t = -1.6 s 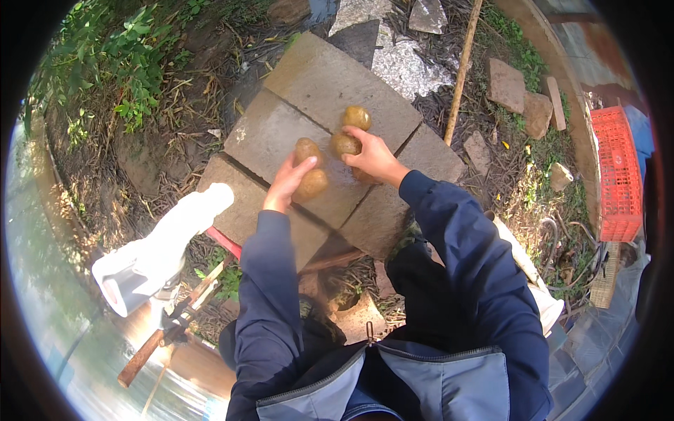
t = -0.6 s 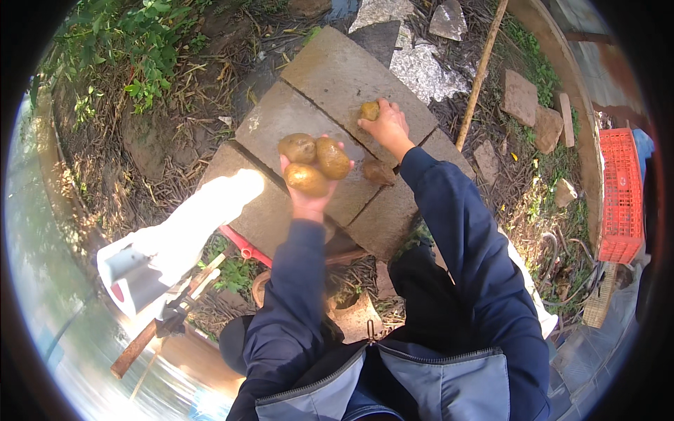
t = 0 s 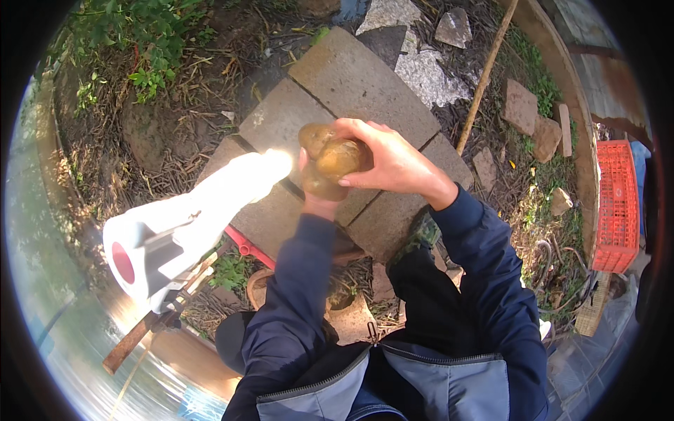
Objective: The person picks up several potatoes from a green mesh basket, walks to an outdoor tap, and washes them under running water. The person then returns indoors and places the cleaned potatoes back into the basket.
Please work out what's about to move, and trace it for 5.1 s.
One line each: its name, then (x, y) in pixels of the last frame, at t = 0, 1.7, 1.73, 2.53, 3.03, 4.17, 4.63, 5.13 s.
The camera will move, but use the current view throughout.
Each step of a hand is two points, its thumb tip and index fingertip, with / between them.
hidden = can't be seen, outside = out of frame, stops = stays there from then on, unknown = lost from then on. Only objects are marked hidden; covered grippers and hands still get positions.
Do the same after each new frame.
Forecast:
bunch of yellow-brown potatoes: (329, 161) hidden hidden outside outside outside outside (508, 418)
golden yellow potato: (341, 159) hidden hidden outside outside outside (503, 420) (507, 417)
right hand: (346, 179)/(337, 126) outside/(486, 414) outside/(476, 420) outside outside outside outside outside

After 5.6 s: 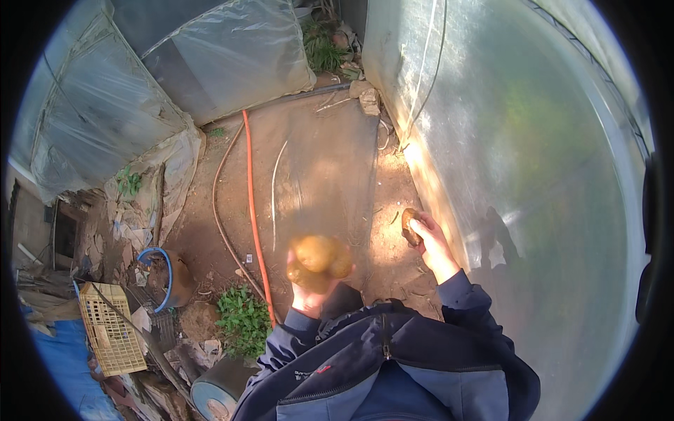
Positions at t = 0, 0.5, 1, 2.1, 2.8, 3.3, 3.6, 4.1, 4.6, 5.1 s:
bunch of yellow-brown potatoes: (318, 262) (335, 81) (338, 22) (289, 7) (252, 18) (224, 18) (210, 20) (210, 14) (196, 17) (205, 8)
dark brown potato: (412, 226) (357, 58) (342, 15) (284, 4) (252, 14) (224, 14) (210, 17) (213, 10) (197, 15) (207, 5)
golden yellow potato: (315, 253) (339, 81) (342, 24) (288, 6) (254, 16) (225, 17) (210, 20) (212, 13) (196, 16) (207, 8)
left hand: (289, 248)/(322, 237) (319, 73)/(341, 73) (328, 20)/(342, 22) (279, 8)/(285, 9) (247, 19)/(253, 18) (218, 19)/(225, 19) (205, 22)/(211, 21) (207, 14)/(213, 14) (193, 17)/(196, 16) (204, 9)/(208, 8)
right hand: (416, 221)/(411, 213) (358, 53)/(360, 55) (346, 11)/(343, 15) (286, 2)/(283, 5) (253, 12)/(252, 15) (224, 14)/(225, 14) (209, 17)/(210, 18) (212, 10)/(214, 10) (196, 15)/(197, 15) (206, 6)/(208, 5)

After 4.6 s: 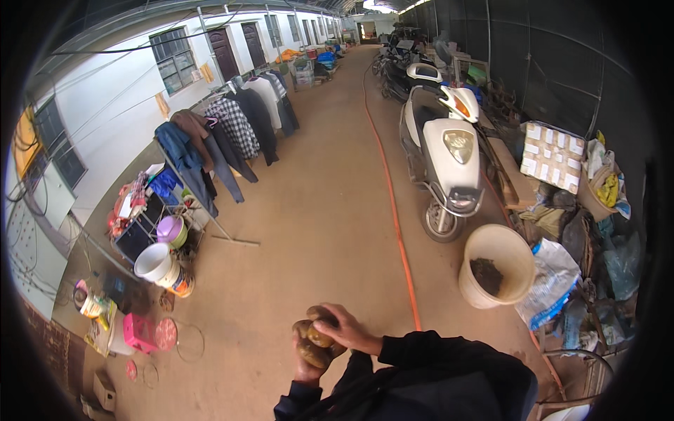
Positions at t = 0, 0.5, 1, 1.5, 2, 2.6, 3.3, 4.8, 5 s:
bunch of yellow-brown potatoes: (316, 342) (348, 169) (320, 115) (333, 89) (327, 74) (331, 65) (341, 57) (347, 49) (348, 49)
dark brown potato: (320, 316) (357, 154) (324, 111) (337, 84) (328, 70) (333, 62) (342, 55) (348, 48) (350, 47)
golden yellow potato: (320, 335) (354, 168) (322, 113) (335, 88) (328, 73) (332, 65) (342, 57) (347, 49) (349, 48)
left hand: (298, 326)/(318, 322) (340, 163)/(358, 169) (321, 109)/(325, 111) (330, 87)/(337, 87) (323, 73)/(328, 74) (328, 66)/(332, 66) (339, 57)/(343, 57) (345, 50)/(348, 50) (347, 49)/(350, 49)
right hand: (317, 323)/(322, 304) (352, 157)/(361, 152) (322, 110)/(325, 111) (335, 83)/(339, 84) (330, 68)/(330, 71) (334, 61)/(334, 63) (343, 54)/(344, 55) (348, 47)/(349, 48) (350, 46)/(351, 47)

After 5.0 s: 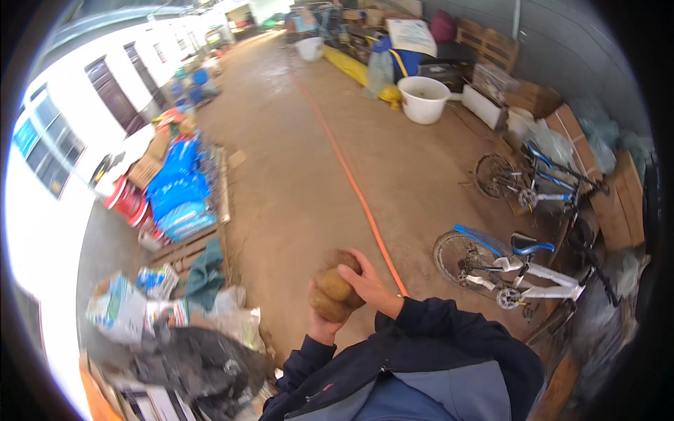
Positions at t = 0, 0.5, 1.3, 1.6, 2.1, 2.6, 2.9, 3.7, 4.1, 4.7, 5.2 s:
bunch of yellow-brown potatoes: (333, 292) (239, 174) (237, 90) (234, 84) (242, 70) (236, 63) (245, 53) (243, 46) (244, 42) (244, 39) (241, 37)
dark brown potato: (343, 262) (245, 155) (242, 82) (236, 78) (245, 65) (238, 60) (248, 49) (246, 43) (246, 40) (245, 38) (242, 36)
golden yellow potato: (336, 283) (239, 168) (240, 88) (236, 82) (244, 68) (237, 62) (246, 52) (244, 45) (245, 41) (244, 38) (241, 37)
left hand: (311, 280)/(337, 269) (228, 165)/(246, 162) (232, 90)/(241, 88) (228, 83)/(236, 82) (238, 69)/(244, 68) (232, 63)/(238, 62) (242, 53)/(247, 53) (241, 46)/(245, 46) (241, 41)/(245, 42) (241, 39)/(245, 38) (239, 37)/(242, 37)
right hand: (341, 267)/(341, 253) (241, 154)/(245, 153) (242, 80)/(244, 83) (237, 76)/(238, 78) (245, 63)/(247, 66) (238, 58)/(239, 60) (247, 48)/(249, 50) (245, 42)/(246, 44) (246, 39)/(246, 41) (245, 37)/(246, 38) (242, 35)/(242, 36)

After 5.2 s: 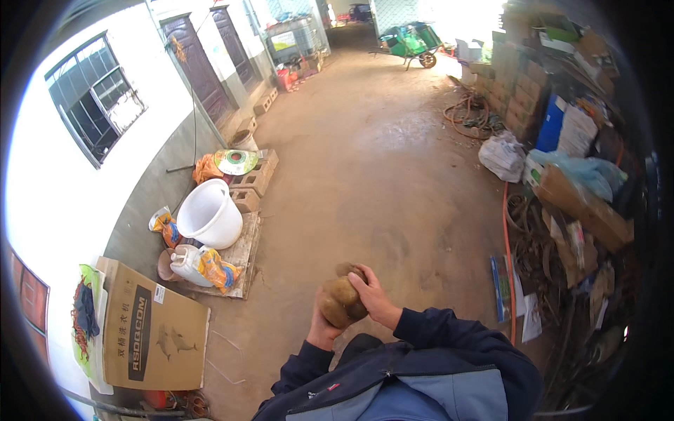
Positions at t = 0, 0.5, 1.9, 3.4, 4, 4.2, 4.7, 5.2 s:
bunch of yellow-brown potatoes: (340, 301) (373, 158) (347, 65) (354, 40) (361, 36) (367, 36) (371, 37) (384, 42)
dark brown potato: (350, 274) (385, 144) (351, 61) (359, 38) (366, 35) (371, 35) (376, 37) (388, 43)
golden yellow potato: (343, 290) (380, 154) (348, 64) (356, 40) (363, 36) (368, 36) (372, 38) (384, 42)
left hand: (321, 286)/(347, 281) (362, 148)/(379, 152) (342, 63)/(350, 66) (353, 39)/(357, 41) (361, 36)/(364, 38) (368, 36)/(370, 38) (373, 38)/(374, 40) (384, 43)/(385, 46)
right hand: (354, 275)/(354, 266) (386, 143)/(388, 144) (351, 60)/(352, 62) (358, 37)/(360, 39) (365, 34)/(367, 36) (370, 34)/(373, 36) (374, 36)/(377, 38) (387, 41)/(389, 44)

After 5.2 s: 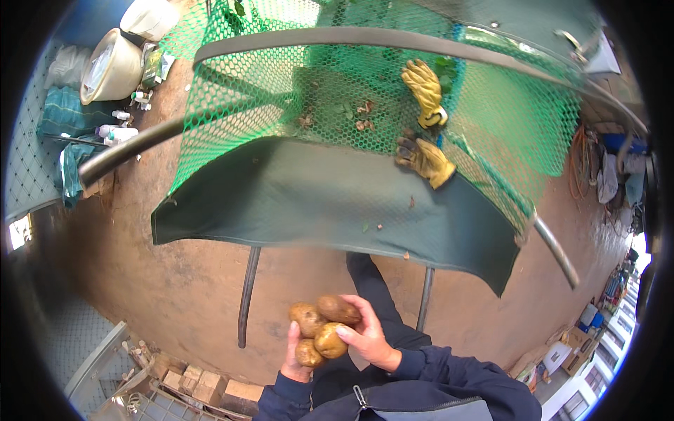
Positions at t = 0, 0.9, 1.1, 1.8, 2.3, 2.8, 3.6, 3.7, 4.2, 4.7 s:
bunch of yellow-brown potatoes: (318, 334) (338, 284) (333, 280) (339, 278) (349, 278) (354, 276) (344, 292) (344, 288) (325, 275) (313, 250)
dark brown potato: (338, 309) (373, 259) (369, 254) (393, 250) (408, 252) (411, 250) (406, 268) (405, 267) (403, 256) (389, 238)
yellow-brown potato: hidden hidden hidden (372, 278) (381, 281) (383, 280) (375, 295) (375, 292) (355, 276) (339, 251)
golden yellow potato: (331, 340) (356, 295) (349, 295) (348, 296) (351, 298) (351, 295) (346, 315) (346, 312) (328, 296) (317, 270)
left hand: (289, 321)/(320, 310) (316, 263)/(343, 259) (306, 254)/(341, 251) (307, 248)/(350, 238) (318, 242)/(363, 236) (324, 242)/(365, 234) (317, 265)/(359, 258) (316, 264)/(359, 255) (296, 252)/(339, 242) (287, 230)/(327, 226)
right hand: (337, 332)/(342, 298) (376, 280)/(384, 246) (382, 273)/(385, 241) (412, 266)/(410, 231) (416, 270)/(421, 238) (416, 270)/(422, 237) (422, 281)/(412, 250) (422, 280)/(410, 248) (415, 266)/(408, 238) (399, 244)/(395, 223)

